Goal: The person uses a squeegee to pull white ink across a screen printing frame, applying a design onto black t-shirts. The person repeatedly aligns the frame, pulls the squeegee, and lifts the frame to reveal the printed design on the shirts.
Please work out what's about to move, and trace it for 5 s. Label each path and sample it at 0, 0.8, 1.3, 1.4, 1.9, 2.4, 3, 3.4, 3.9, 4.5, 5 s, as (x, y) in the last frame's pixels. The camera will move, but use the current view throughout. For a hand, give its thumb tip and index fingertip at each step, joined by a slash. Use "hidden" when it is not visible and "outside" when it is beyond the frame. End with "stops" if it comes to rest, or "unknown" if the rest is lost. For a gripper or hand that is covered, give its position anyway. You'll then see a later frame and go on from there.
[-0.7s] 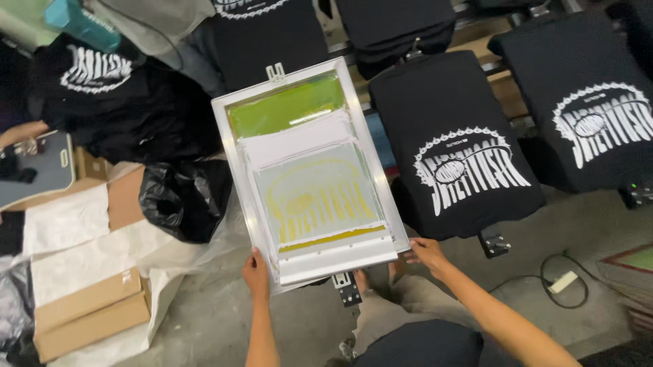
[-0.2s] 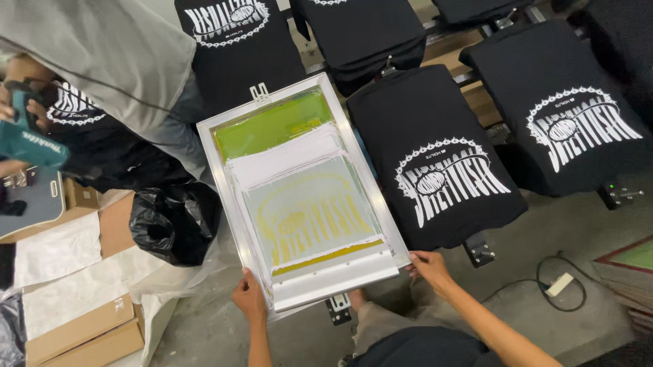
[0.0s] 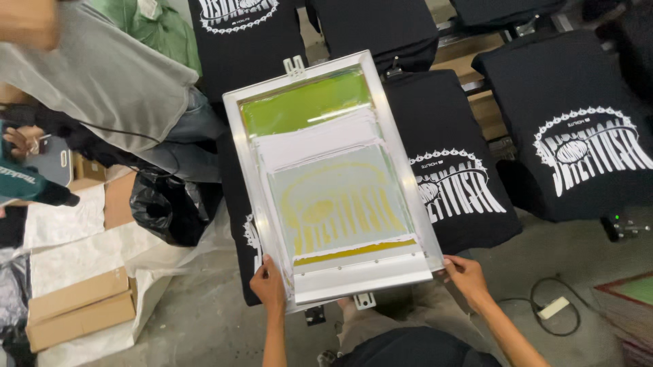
aluminum screen printing frame with squeegee: (329, 181) (416, 163) (418, 159) (420, 157) (433, 141) (430, 149) stops
left hand: (266, 257)/(274, 279) (374, 227)/(381, 250) (371, 218)/(378, 237) (372, 218)/(379, 236) (372, 218)/(375, 227) (319, 233)/(311, 251) (295, 310)/(299, 311) (288, 292)/(288, 299) (282, 297)/(292, 305) (282, 298)/(284, 297) (280, 293)/(282, 290)
right hand: (445, 261)/(441, 257) (538, 237)/(533, 235) (531, 229)/(529, 228) (532, 229)/(531, 229) unknown

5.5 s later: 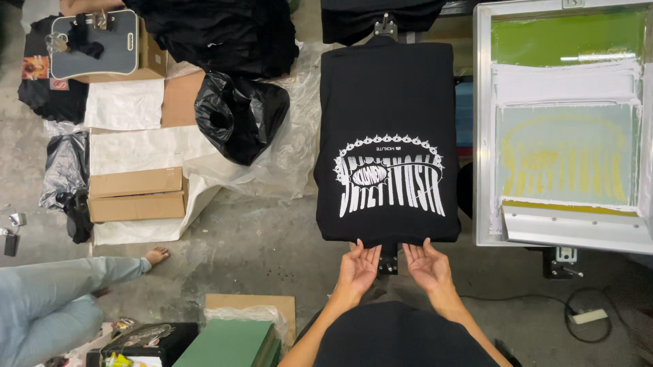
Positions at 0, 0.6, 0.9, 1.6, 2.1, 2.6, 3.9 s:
left hand: (361, 241)/(361, 238) (362, 245)/(360, 245) (361, 246)/(355, 245) (360, 245)/(360, 253) (361, 248)/(361, 252) (320, 244)/(329, 242) (366, 263)/(370, 264)
right hand: (427, 239)/(422, 234) (425, 244)/(423, 241) (424, 244)/(423, 237) (414, 242)/(419, 252) (411, 243)/(409, 248) (456, 242)/(447, 240) (424, 270)/(421, 270)

